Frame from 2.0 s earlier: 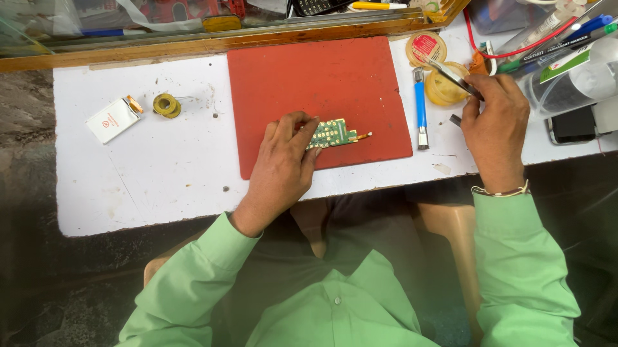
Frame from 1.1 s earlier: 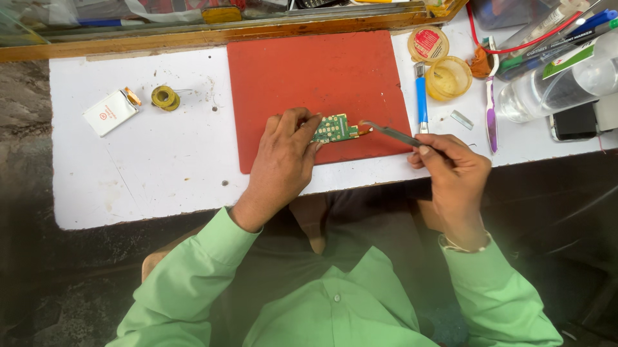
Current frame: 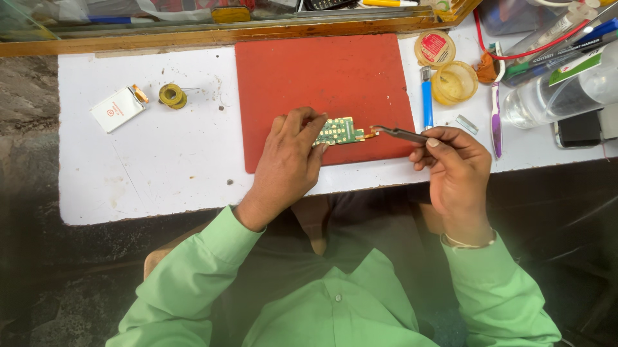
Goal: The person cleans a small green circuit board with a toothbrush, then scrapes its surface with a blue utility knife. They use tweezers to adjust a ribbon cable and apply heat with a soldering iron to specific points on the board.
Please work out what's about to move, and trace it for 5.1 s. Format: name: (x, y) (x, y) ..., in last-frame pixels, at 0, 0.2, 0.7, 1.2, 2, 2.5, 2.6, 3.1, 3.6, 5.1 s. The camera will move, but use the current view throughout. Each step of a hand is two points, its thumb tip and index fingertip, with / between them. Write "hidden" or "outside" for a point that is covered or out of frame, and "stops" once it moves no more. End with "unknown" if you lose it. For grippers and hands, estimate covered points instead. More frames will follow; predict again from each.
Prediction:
metal tweezers: (408, 136) (407, 136) (420, 124) (386, 131) (381, 132) (386, 136) (383, 132) (380, 133) (380, 135) (388, 143)
right hand: (431, 141)/(426, 132) (426, 148)/(418, 131) (425, 149)/(416, 124) (392, 133)/(391, 124) (386, 132)/(385, 124) (386, 143)/(383, 124) (386, 140)/(380, 122) (386, 138)/(376, 121) (387, 140)/(378, 126) (393, 145)/(387, 136)

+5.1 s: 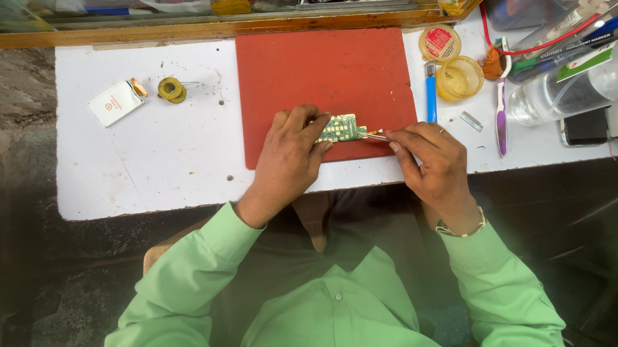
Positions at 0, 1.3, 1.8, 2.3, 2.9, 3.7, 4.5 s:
metal tweezers: (390, 140) (383, 122) (383, 118) (382, 117) (384, 126) (383, 118) (486, 81)
right hand: (395, 142)/(390, 133) (390, 127)/(383, 119) (390, 122)/(383, 114) (388, 122)/(382, 114) (388, 131)/(382, 123) (386, 121)/(381, 114) (485, 99)/(491, 84)

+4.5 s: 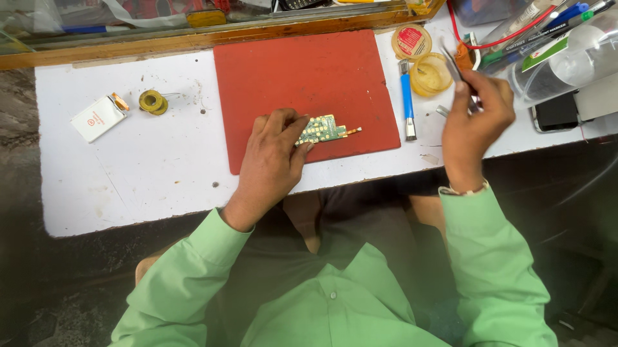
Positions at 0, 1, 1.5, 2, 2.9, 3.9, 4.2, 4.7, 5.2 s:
small green circuit board: (318, 130) (304, 130) (305, 131) (314, 129) (320, 131) (319, 132) (315, 133) (318, 130) (319, 131)
metal tweezers: (457, 74) (441, 71) stops
black soldering iron: hidden hidden hidden (579, 184) (419, 150) (375, 150) (344, 145) (486, 96) (503, 137)
left hand: (309, 144)/(308, 117) (297, 145)/(291, 116) (298, 146)/(292, 117) (306, 144)/(301, 117) (312, 149)/(307, 116) (316, 149)/(308, 125) (315, 146)/(310, 119) stops
right hand: (461, 92)/(465, 77) outside unknown

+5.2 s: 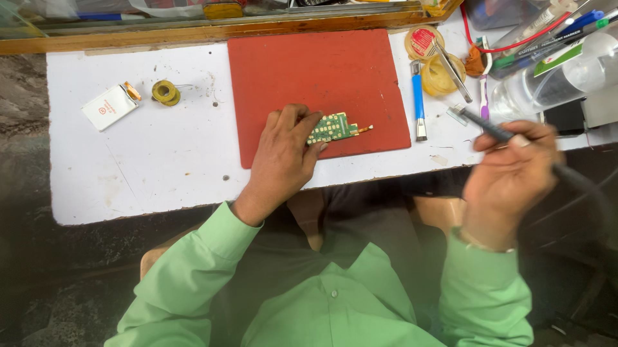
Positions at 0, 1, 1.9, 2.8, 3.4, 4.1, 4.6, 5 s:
black soldering iron: (512, 141) (383, 173) stops
right hand: (523, 143)/(514, 131) (370, 166)/(380, 158) stops

